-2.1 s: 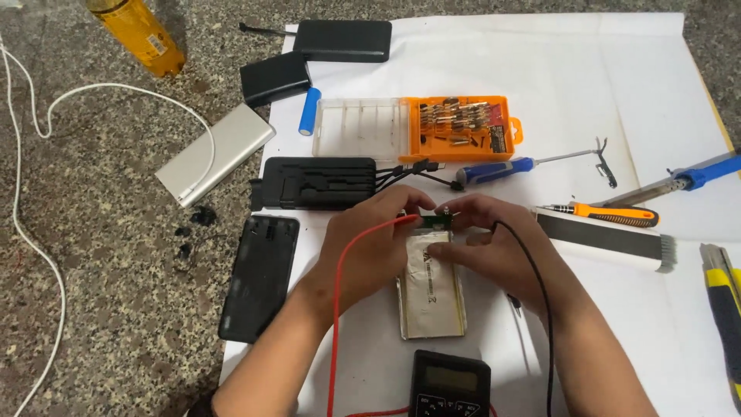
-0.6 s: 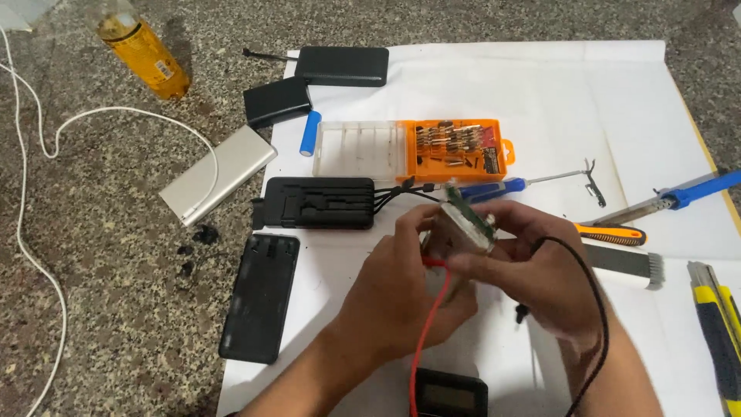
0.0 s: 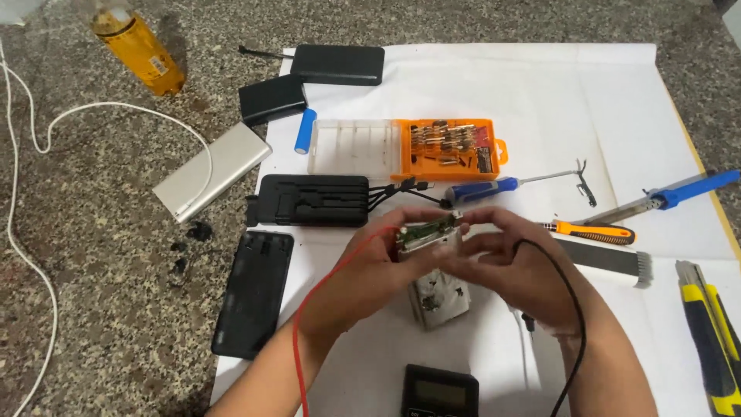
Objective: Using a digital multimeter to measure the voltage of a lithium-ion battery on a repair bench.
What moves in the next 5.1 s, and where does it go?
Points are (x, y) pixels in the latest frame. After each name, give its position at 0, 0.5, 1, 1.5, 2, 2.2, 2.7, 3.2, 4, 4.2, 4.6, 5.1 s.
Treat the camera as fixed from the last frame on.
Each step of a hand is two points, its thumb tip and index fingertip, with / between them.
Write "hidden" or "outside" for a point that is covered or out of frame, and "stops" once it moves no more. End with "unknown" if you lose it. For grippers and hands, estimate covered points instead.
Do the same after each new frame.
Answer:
silver pouch battery with green circuit board: (435, 276) (434, 285) (430, 298) (424, 299) (424, 289) stops
red multimeter probe: (388, 235) (375, 224) (372, 225) (372, 233) (387, 237) (392, 265) hidden hidden hidden hidden hidden hidden
black multimeter probe: (526, 307) (501, 259) (479, 273) (472, 273) (500, 273) (498, 282) (462, 315) (428, 347) (467, 351) (473, 360) (477, 367) (545, 346)
black digital multimeter: (440, 400) (440, 400) (440, 400) (440, 400) (440, 400) (440, 400) outside outside outside outside outside outside
left hand: (450, 246)/(449, 218) (425, 240)/(409, 195) (420, 222)/(417, 208) (430, 226)/(420, 222) (415, 214)/(414, 267) (458, 267)/(441, 291) outside outside outside outside outside outside
right hand: (445, 259)/(454, 230) (434, 279)/(451, 270) (433, 292)/(466, 316) (428, 292)/(481, 307) (553, 176)/(533, 248) (506, 186)/(504, 250) outside/(447, 371) (448, 411)/(456, 372) (448, 396)/(490, 374) (441, 394)/(494, 386) (441, 390)/(489, 388) (492, 321)/(517, 335)

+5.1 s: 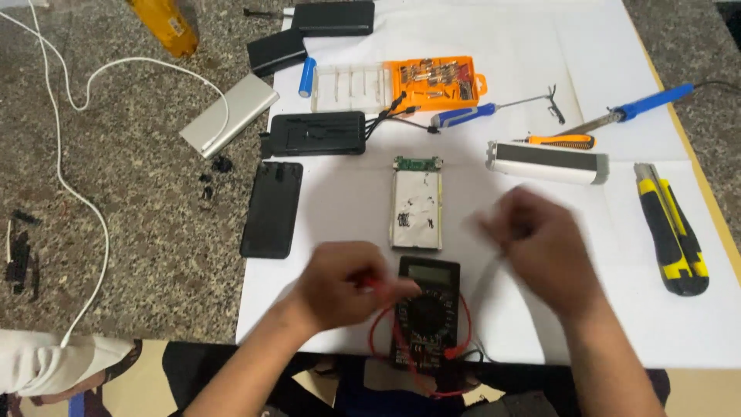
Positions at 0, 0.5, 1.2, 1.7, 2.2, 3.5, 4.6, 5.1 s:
red multimeter probe: hidden (370, 146) (370, 141) (365, 134) (371, 143) (384, 148) stops
black multimeter probe: (515, 232) (463, 158) (454, 154) (444, 154) (444, 159) (461, 148) (460, 142) (462, 142)
left hand: (411, 287)/(380, 290) (346, 93)/(363, 135) (365, 93)/(358, 143) (381, 107)/(368, 156) (387, 110)/(380, 165) (428, 141)/(380, 163) (429, 155)/(379, 164) (429, 157)/(379, 163)
right hand: (472, 216)/(493, 227) (521, 77)/(494, 131) (495, 76)/(490, 135) (495, 83)/(482, 143) (485, 87)/(480, 147) (451, 105)/(461, 160) stops

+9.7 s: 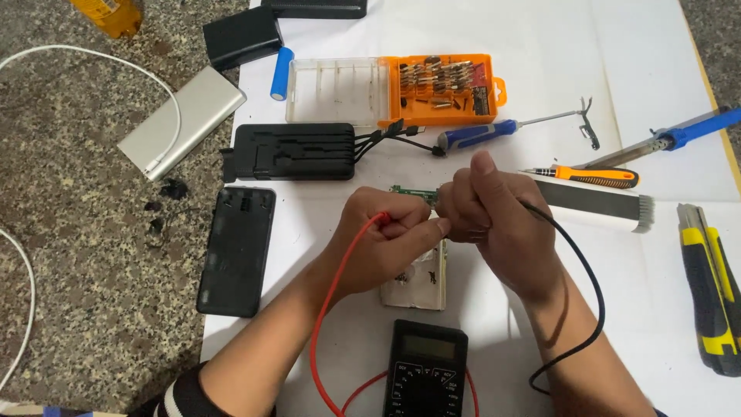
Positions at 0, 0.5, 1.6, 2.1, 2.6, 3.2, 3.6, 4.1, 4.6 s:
left hand: (445, 226)/(381, 235) (445, 226)/(381, 236) (446, 226)/(383, 238) (446, 228)/(383, 238) (447, 227)/(382, 237) (445, 227)/(397, 253) stops
right hand: (479, 155)/(489, 221) (476, 157)/(487, 222) (475, 156)/(489, 223) (472, 162)/(491, 219) (458, 171)/(488, 220) (465, 161)/(486, 228) (461, 159)/(475, 233) stops

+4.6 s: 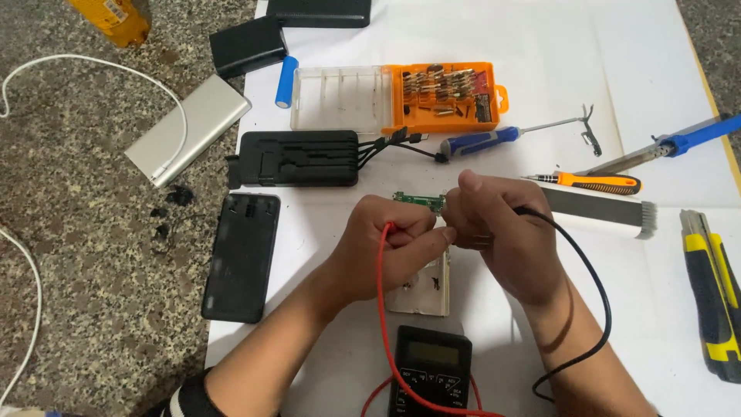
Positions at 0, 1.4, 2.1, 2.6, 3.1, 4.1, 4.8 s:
red multimeter probe: (393, 229) (390, 227) (424, 345) (435, 369) (431, 408) (360, 222) (365, 212)
black multimeter probe: (489, 218) (495, 218) (473, 273) (456, 290) (458, 289) (514, 225) (472, 226)
black digital multimeter: (431, 389) (431, 389) (442, 384) (454, 384) (458, 397) (437, 397) (437, 397)
left hand: (451, 237)/(396, 260) (445, 233)/(392, 255) (435, 389)/(438, 373) (436, 388)/(438, 396) (411, 408)/(428, 413) (386, 191)/(359, 234) (411, 190)/(379, 234)
right hand: (466, 170)/(479, 239) (484, 164)/(490, 231) (469, 345)/(475, 305) (473, 343)/(462, 319) (475, 335)/(462, 326) (527, 166)/(558, 201) (500, 172)/(510, 236)

